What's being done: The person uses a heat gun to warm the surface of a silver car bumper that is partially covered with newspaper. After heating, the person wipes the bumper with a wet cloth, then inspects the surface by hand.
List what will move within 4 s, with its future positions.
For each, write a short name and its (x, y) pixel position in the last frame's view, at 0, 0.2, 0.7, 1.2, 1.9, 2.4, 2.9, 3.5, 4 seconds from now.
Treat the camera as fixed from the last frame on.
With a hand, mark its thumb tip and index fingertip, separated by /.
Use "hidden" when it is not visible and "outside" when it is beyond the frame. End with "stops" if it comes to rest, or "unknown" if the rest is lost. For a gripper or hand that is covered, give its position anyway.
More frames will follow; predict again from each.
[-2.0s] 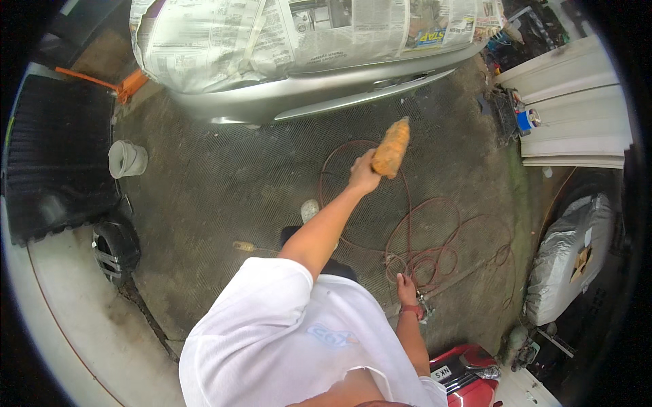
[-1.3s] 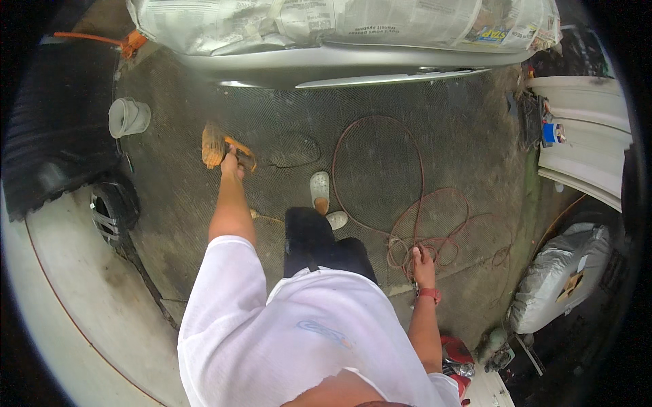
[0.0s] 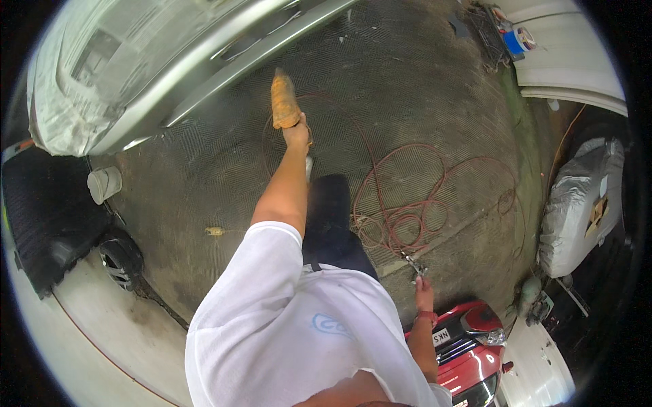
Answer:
orange heat gun: (284, 101) (314, 81) (366, 39) (356, 34) (257, 116) (181, 170) (264, 72) outside outside
left hand: (303, 113)/(294, 113) (330, 97)/(317, 96) (382, 55)/(367, 56) (377, 48)/(363, 51) (280, 115)/(272, 126) (200, 155)/(200, 170) (299, 80)/(286, 90) (433, 11)/(414, 10) outside
right hand: (416, 278)/(419, 276) (415, 282)/(417, 282) (457, 226)/(455, 227) (483, 187)/(483, 189) (490, 131)/(490, 130) (470, 90)/(470, 86) (475, 108)/(476, 106) (509, 159)/(506, 167) (510, 128)/(505, 136)

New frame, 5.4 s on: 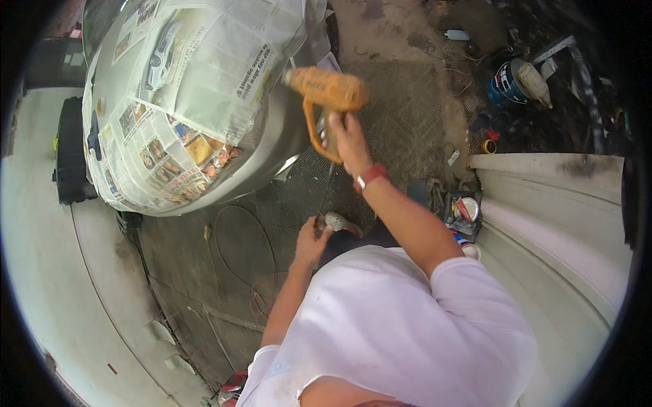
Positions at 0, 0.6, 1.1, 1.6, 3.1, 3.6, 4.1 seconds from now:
orange heat gun: (328, 92) (361, 87) (361, 114) (353, 125) (337, 185) (358, 142) (312, 203)
black power cord: (267, 249) (299, 244) (315, 242) (311, 252) (315, 261) (334, 246) (320, 263)
left hand: (330, 227)/(318, 217) (307, 262)/(303, 265) (319, 256)/(319, 260) (315, 264)/(312, 269) (319, 273)/(319, 278) (336, 260)/(331, 254) (331, 278)/(328, 273)
right hand: (331, 114)/(327, 114) (367, 94)/(360, 99) (366, 120)/(361, 125) (357, 137)/(351, 142) (345, 194)/(344, 195) (346, 157)/(353, 151) (321, 209)/(320, 194)

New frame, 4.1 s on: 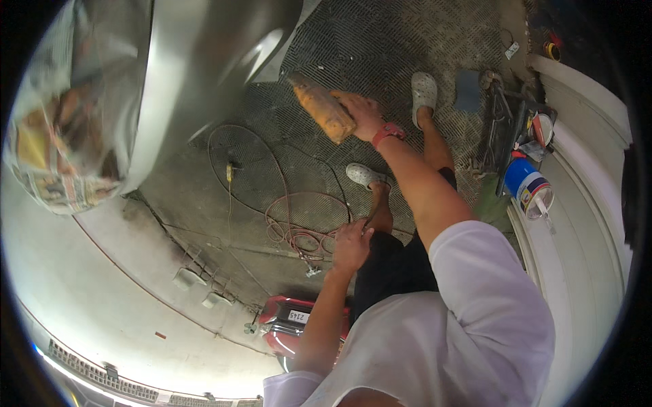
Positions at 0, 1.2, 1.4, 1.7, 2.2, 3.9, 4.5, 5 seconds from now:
orange heat gun: (324, 110) (392, 27) (326, 112) (265, 162) (464, 25) outside hidden (394, 46)
black power cord: (351, 216) (356, 233) (343, 246) (333, 256) (337, 234) (333, 248) (350, 233) (384, 225)
left hand: (369, 229)/(363, 220) (354, 242)/(353, 235) (342, 257)/(342, 251) (334, 264)/(334, 259) (335, 241)/(337, 233) (327, 253)/(327, 243) (351, 245)/(347, 232) (381, 234)/(381, 229)
right hand: (339, 117)/(335, 93) (380, 73)/(389, 47) (332, 148)/(335, 121) (287, 187)/(284, 161) (411, 80)/(430, 61) (372, 75)/(375, 17) unknown

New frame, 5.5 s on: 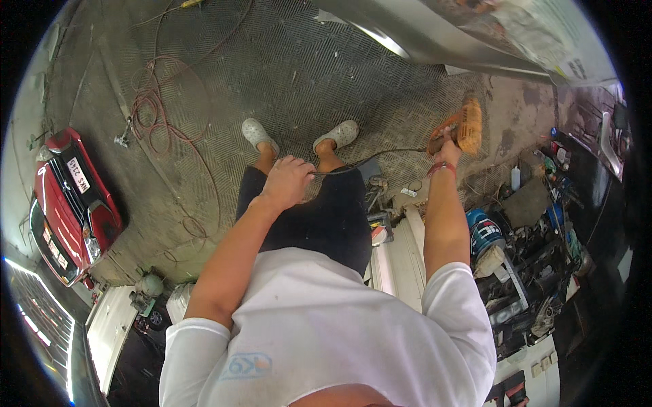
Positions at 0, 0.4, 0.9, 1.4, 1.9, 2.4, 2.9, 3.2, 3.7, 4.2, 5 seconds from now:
orange heat gun: (467, 126) (407, 106) (304, 53) (330, 66) (371, 105) (276, 37) (372, 114) (304, 53) (257, 28) (265, 35) outside
black power cord: (320, 174) (288, 178) (221, 184) (183, 168) (180, 156) (153, 138) (155, 134) (149, 130) (141, 105) (112, 76) (65, 49)
left hand: (310, 177)/(310, 171) (279, 180)/(281, 173) (217, 187)/(217, 184) (177, 172)/(179, 167) (173, 162)/(174, 156) (145, 141)/(147, 137) (149, 137)/(151, 130) (144, 134)/(146, 127) (137, 112)/(139, 103) (109, 81)/(113, 76) (57, 56)/(61, 46)
right hand: (444, 126)/(448, 130) (389, 115)/(398, 116) (288, 70)/(309, 57) (299, 85)/(323, 79) (342, 102)/(347, 105) (254, 65)/(271, 60) (332, 102)/(355, 110) (280, 68)/(302, 61) (253, 50)/(267, 32) (267, 45)/(277, 29) outside

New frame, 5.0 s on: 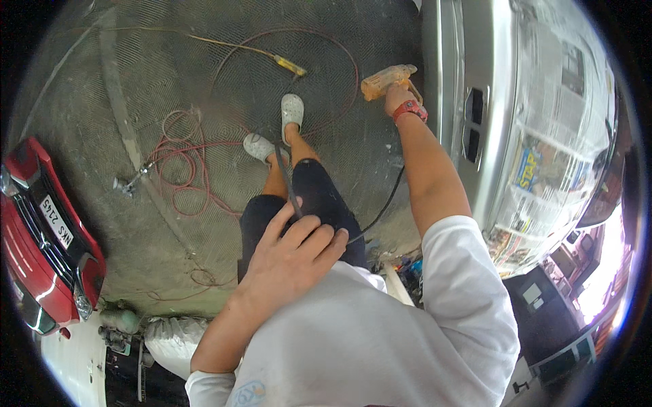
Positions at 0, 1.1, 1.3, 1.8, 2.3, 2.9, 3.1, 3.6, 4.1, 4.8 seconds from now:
orange heat gun: (388, 81) (419, 132) (417, 191) (412, 197) (427, 20) (475, 194) (456, 257) (465, 274) (502, 180) outside
black power cord: (296, 209) (339, 230) (340, 256) (334, 273) (292, 252) (285, 234) (325, 240) (385, 286) (476, 234) hidden
left hand: (327, 251)/(341, 234) (322, 237)/(337, 222) (328, 259)/(339, 246) (320, 273)/(332, 264) (275, 265)/(283, 251) (267, 237)/(276, 224) (306, 240)/(321, 229) (372, 285)/(388, 277) (441, 229)/(513, 216) unknown
right hand: (392, 96)/(395, 89) (415, 160)/(426, 145) (407, 211)/(421, 201) (405, 212)/(411, 205) (425, 53)/(438, 41) (454, 192)/(456, 190) (446, 248)/(445, 247) (458, 267)/(455, 264) (488, 175)/(482, 172) outside

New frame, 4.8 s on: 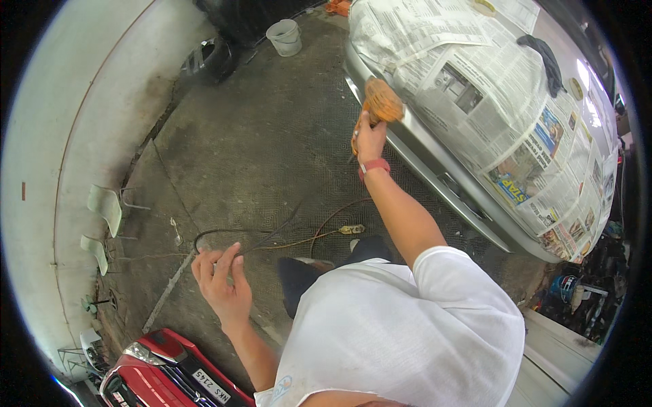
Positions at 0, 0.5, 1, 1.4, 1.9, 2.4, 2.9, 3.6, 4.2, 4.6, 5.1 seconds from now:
orange heat gun: (382, 102) (317, 71) (379, 172) (337, 115) (316, 48) (327, 27) (317, 98) (311, 40) (319, 56) (328, 12) outside
black power cord: (247, 249) (212, 177) (208, 136) (203, 117) (228, 74) (240, 62) (239, 70) (227, 73) (242, 64) (245, 63) (255, 52)
left hand: (239, 258)/(236, 246) (208, 182)/(209, 174) (204, 139)/(206, 133) (199, 119)/(201, 114) (219, 80)/(222, 77) (231, 64)/(235, 63) (233, 67)/(236, 69) (233, 66)/(234, 72) (241, 62)/(242, 68) (248, 57)/(249, 62) (253, 48)/(253, 53)
right hand: (364, 112)/(369, 115) (309, 85)/(326, 80) (358, 161)/(374, 174) (321, 116)/(337, 122) (308, 56)/(323, 54) (324, 42)/(332, 34) (303, 101)/(317, 107) (295, 45)/(307, 49) (299, 53)/(311, 58) (312, 16)/(326, 19) (321, 10)/(333, 6)

